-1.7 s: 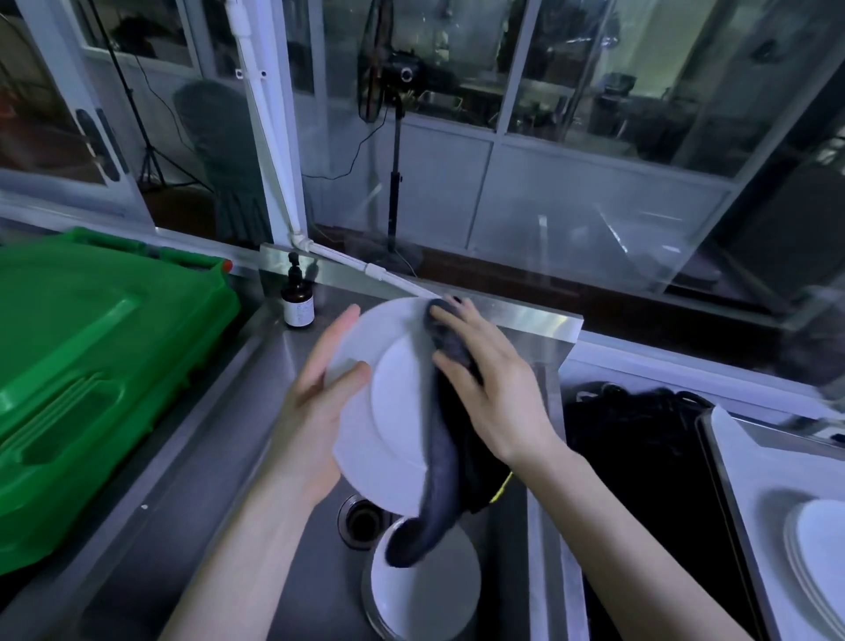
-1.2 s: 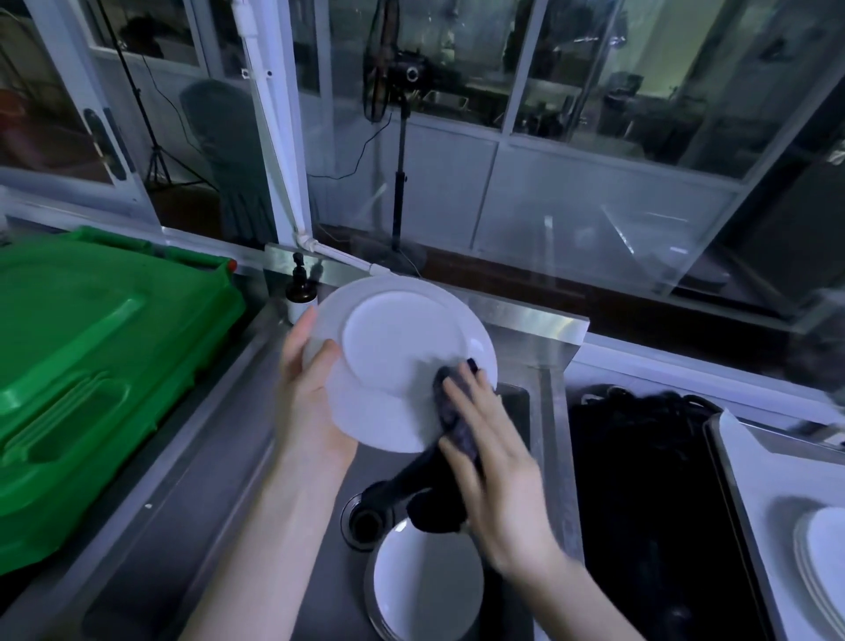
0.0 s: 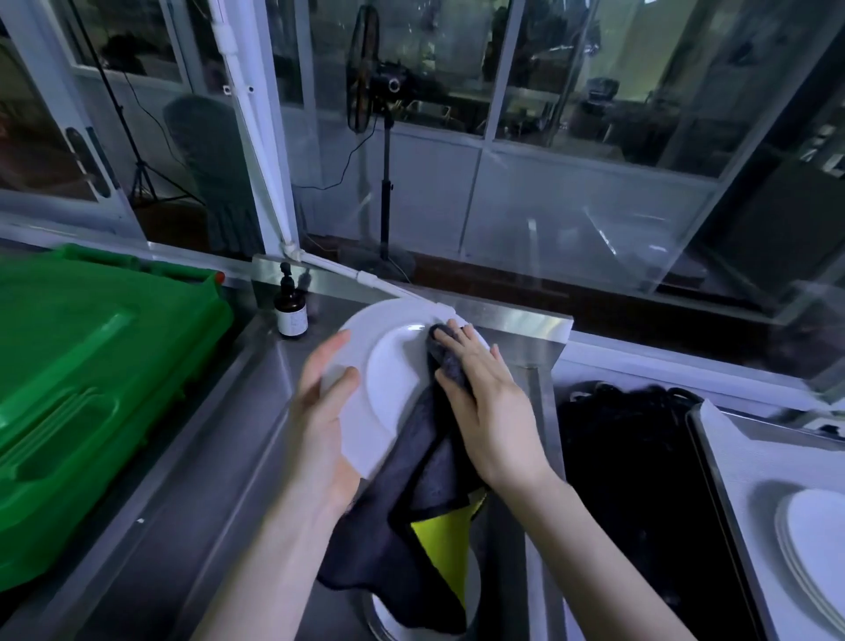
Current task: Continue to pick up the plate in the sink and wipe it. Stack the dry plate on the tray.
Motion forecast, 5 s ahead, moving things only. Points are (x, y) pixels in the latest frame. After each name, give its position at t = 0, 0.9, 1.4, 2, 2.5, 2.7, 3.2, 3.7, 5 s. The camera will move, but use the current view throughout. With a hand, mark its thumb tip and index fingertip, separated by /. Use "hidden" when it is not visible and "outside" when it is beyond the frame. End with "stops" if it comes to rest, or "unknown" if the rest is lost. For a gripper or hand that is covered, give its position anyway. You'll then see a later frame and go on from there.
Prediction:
white round plate: (407, 390) (588, 412) (770, 474) outside outside outside (837, 577) (826, 551) (826, 551)
white round plate: (422, 601) (422, 601) (422, 601) (422, 601) (422, 601) (422, 601) (422, 601) (422, 601) (420, 579)
dark gray and yellow cloth: (420, 496) (737, 548) outside outside outside outside outside outside (511, 639)
left hand: (362, 369)/(354, 333) (553, 372)/(553, 341) (751, 416)/(734, 401) outside (820, 549)/outside (796, 555)/(812, 517) (794, 554)/(796, 510) (774, 529)/(782, 506) (382, 589)/(377, 561)
right hand: (440, 369)/(435, 330) (750, 518)/(734, 469) outside outside outside outside outside outside (452, 572)/(457, 537)

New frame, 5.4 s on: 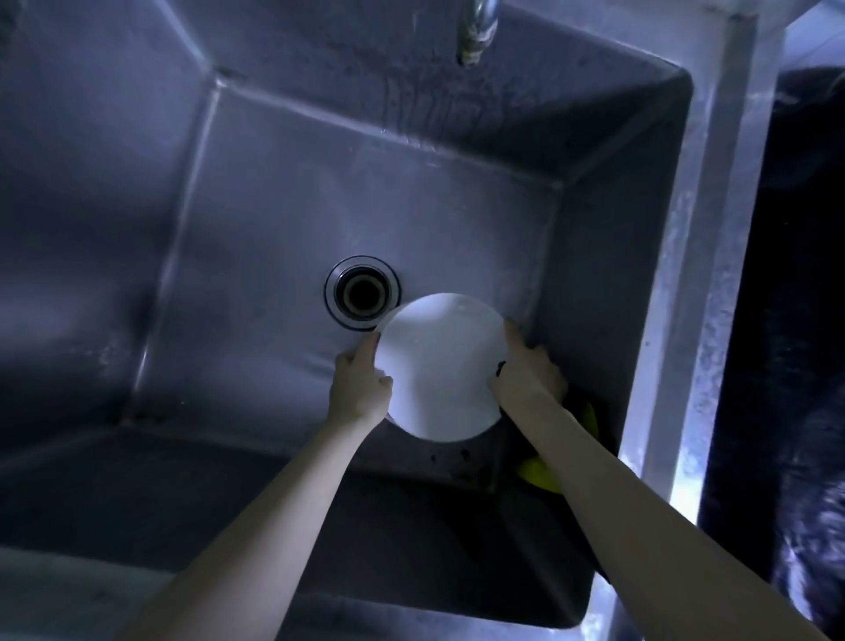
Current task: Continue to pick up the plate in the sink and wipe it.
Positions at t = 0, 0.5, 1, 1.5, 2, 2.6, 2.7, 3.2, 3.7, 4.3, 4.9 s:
white round plate: (442, 366) (439, 366) (459, 296) (584, 235) hidden hidden hidden hidden hidden hidden hidden
dark gray and yellow cloth: (552, 456) (549, 470) (613, 453) hidden hidden hidden hidden hidden hidden hidden hidden
left hand: (378, 378)/(384, 336) (383, 380)/(385, 329) (344, 270)/(321, 190) unknown
right hand: (494, 360)/(509, 316) (496, 367)/(511, 310) (580, 310)/(601, 218) unknown

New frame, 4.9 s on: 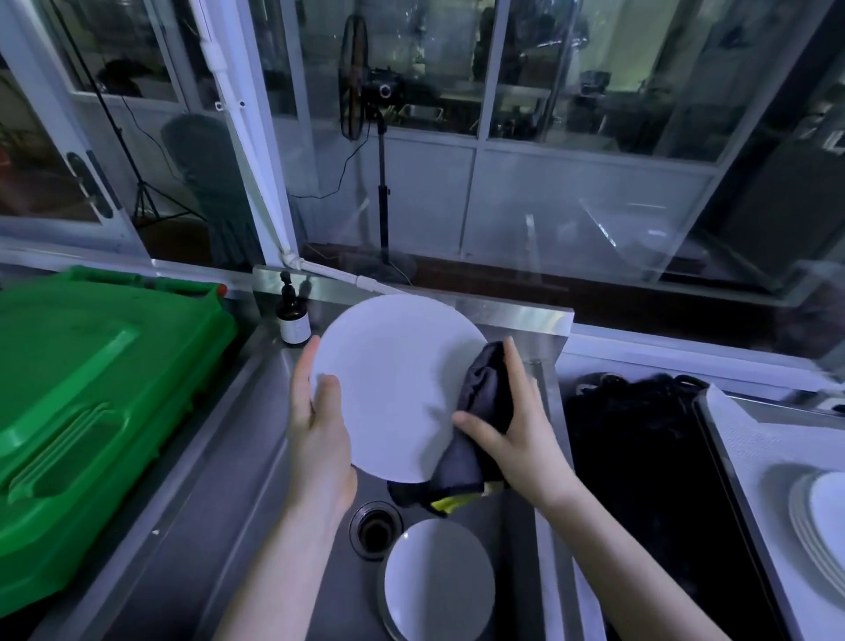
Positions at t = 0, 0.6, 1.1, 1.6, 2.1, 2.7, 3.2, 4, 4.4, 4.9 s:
white round plate: (403, 387) (429, 425) (434, 461) (419, 405) (433, 422) (425, 441) (416, 427) (428, 393) (419, 393) (417, 446)
dark gray and yellow cloth: (471, 436) (506, 440) (528, 439) (491, 440) (509, 435) (524, 431) (503, 440) (500, 433) (502, 436) (524, 450)
left hand: (326, 371)/(320, 330) (347, 374)/(355, 338) (387, 380)/(408, 344) (342, 360)/(352, 322) (352, 367)/(342, 344) (393, 370)/(408, 340) (370, 364)/(379, 332) (365, 361)/(363, 322) (355, 348)/(353, 307) (416, 365)/(427, 308)
right hand: (453, 416)/(503, 340) (469, 373)/(482, 323) (454, 395)/(444, 328) (474, 395)/(495, 348) (481, 378)/(490, 337) (456, 387)/(456, 331) (467, 391)/(476, 349) (485, 369)/(497, 338) (482, 374)/(496, 338) (461, 391)/(461, 353)

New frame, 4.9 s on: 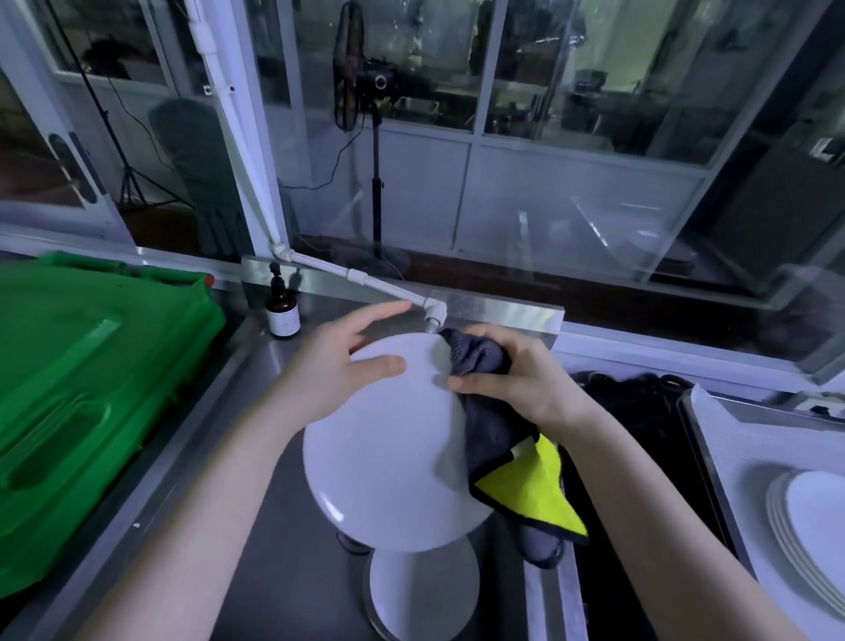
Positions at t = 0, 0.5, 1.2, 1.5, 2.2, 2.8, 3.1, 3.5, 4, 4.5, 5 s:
white round plate: (404, 441) (410, 378) (414, 388) (399, 430) (408, 388) (405, 378) (405, 428) (401, 395) (403, 395) (390, 377) (389, 376)
dark gray and yellow cloth: (511, 447) (476, 440) (462, 446) (496, 434) (486, 421) (457, 443) (495, 426) (457, 426) (410, 480) (403, 460) (403, 458)
left hand: (405, 360)/(418, 303) (329, 342)/(326, 315) (345, 367)/(339, 346) (393, 355)/(401, 334) (349, 332)/(357, 324) (354, 361)/(342, 336) (401, 373)/(397, 345) (359, 351)/(328, 333) (359, 384)/(352, 354) (329, 359)/(330, 334) (326, 359)/(329, 327)
right hand: (450, 387)/(451, 349) (473, 372)/(482, 350) (473, 383)/(479, 365) (448, 381)/(458, 353) (467, 359)/(477, 334) (471, 371)/(477, 352) (445, 379)/(452, 343) (446, 393)/(441, 357) (389, 465)/(394, 413) (407, 387)/(411, 338) (415, 364)/(415, 315)

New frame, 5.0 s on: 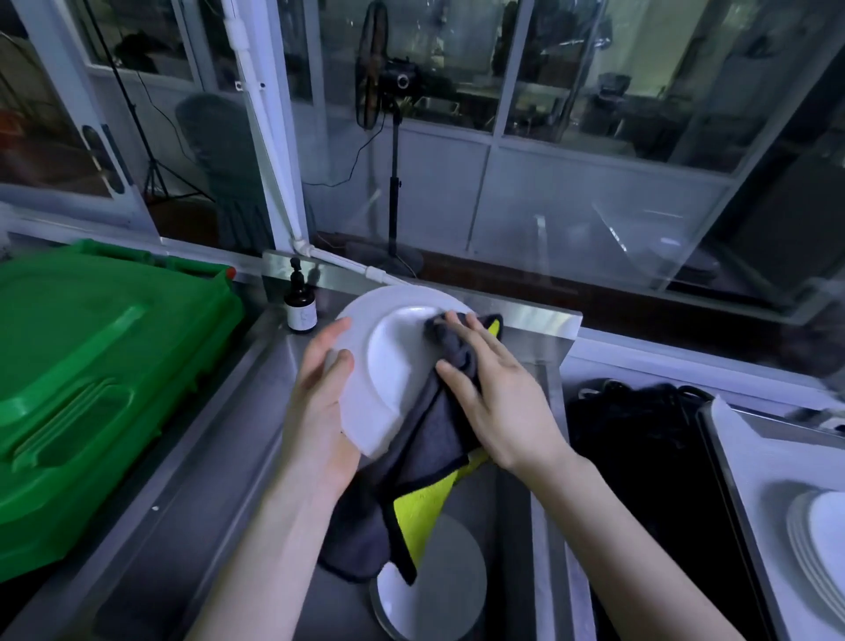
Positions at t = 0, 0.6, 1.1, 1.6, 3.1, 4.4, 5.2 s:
white round plate: (412, 374) (433, 394) (419, 396) (397, 371) (452, 416) (480, 390) (811, 443)
dark gray and yellow cloth: (422, 456) (426, 465) (422, 467) (426, 457) (431, 477) (558, 513) outside
left hand: (350, 354)/(355, 323) (378, 356)/(389, 323) (361, 363)/(362, 323) (324, 339)/(321, 306) (376, 367)/(390, 339) (426, 353)/(445, 349) (718, 374)/(718, 377)
right hand: (438, 363)/(439, 314) (418, 349)/(416, 305) (444, 363)/(446, 317) (473, 363)/(478, 316) (410, 360)/(405, 315) (578, 472)/(572, 415) outside

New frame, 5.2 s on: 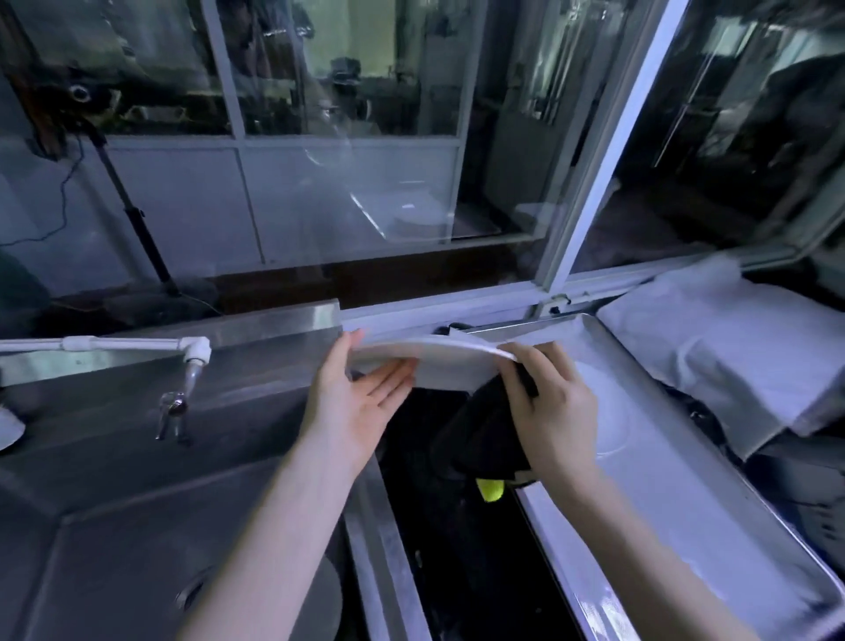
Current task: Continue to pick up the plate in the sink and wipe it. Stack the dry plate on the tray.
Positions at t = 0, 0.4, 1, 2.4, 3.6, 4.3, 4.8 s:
white round plate: (432, 361) (568, 375) (606, 399) (597, 387) hidden hidden hidden
white round plate: (314, 605) (314, 605) (314, 605) (314, 605) (314, 605) (270, 611) (228, 576)
dark gray and yellow cloth: (486, 436) (611, 477) (669, 485) (618, 459) (367, 586) (395, 583) (355, 574)
left hand: (364, 332)/(374, 333) (485, 371)/(497, 359) (533, 390)/(543, 381) (507, 398)/(507, 385) (234, 640)/(218, 620) outside/(222, 624) (196, 606)/(176, 575)
right hand: (511, 356)/(504, 348) (638, 378)/(646, 400) (661, 433)/(663, 380) (583, 408)/(568, 376) (289, 587)/(285, 548) (307, 595)/(303, 540) (281, 561)/(279, 505)

